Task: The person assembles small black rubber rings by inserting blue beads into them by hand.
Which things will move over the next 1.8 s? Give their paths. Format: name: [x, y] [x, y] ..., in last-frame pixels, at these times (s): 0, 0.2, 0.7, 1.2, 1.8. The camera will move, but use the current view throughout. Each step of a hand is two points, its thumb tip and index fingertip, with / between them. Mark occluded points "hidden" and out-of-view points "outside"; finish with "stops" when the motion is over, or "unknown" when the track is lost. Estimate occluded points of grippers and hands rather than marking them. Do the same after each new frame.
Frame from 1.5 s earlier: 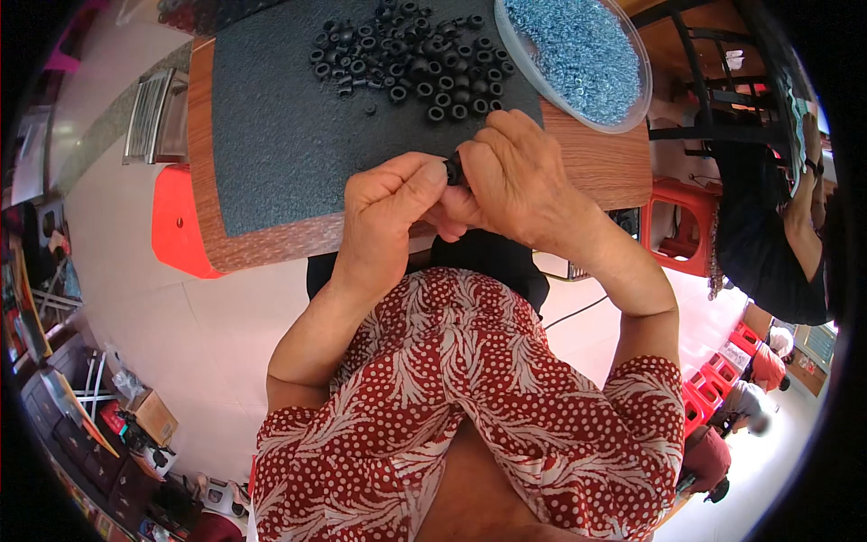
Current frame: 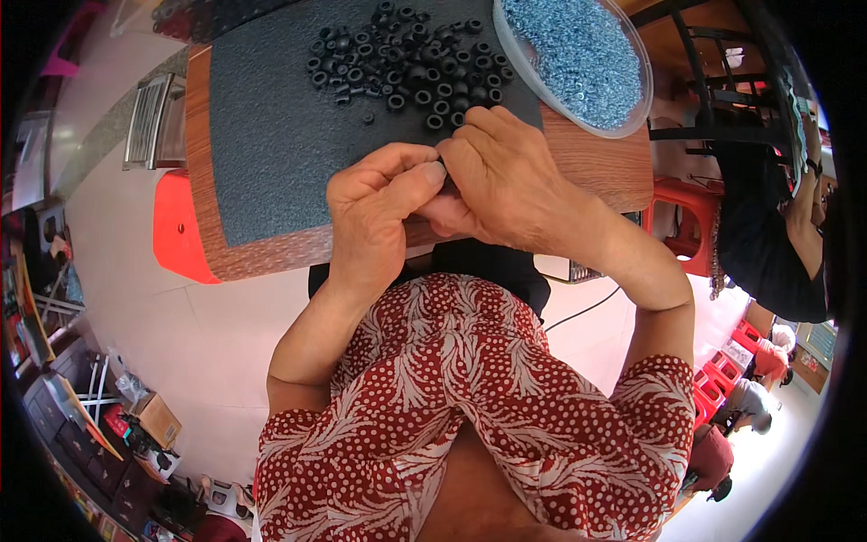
small black rubber ring: [444, 167] [446, 170] [447, 185] [473, 156] hidden
left hand: [429, 161]/[449, 162] [421, 161]/[442, 161] [433, 173]/[455, 180] [418, 159]/[432, 159] [309, 27]/[311, 18]
right hand: [442, 192]/[467, 171] [445, 186]/[474, 171] [447, 198]/[482, 185] [462, 161]/[502, 165] unknown

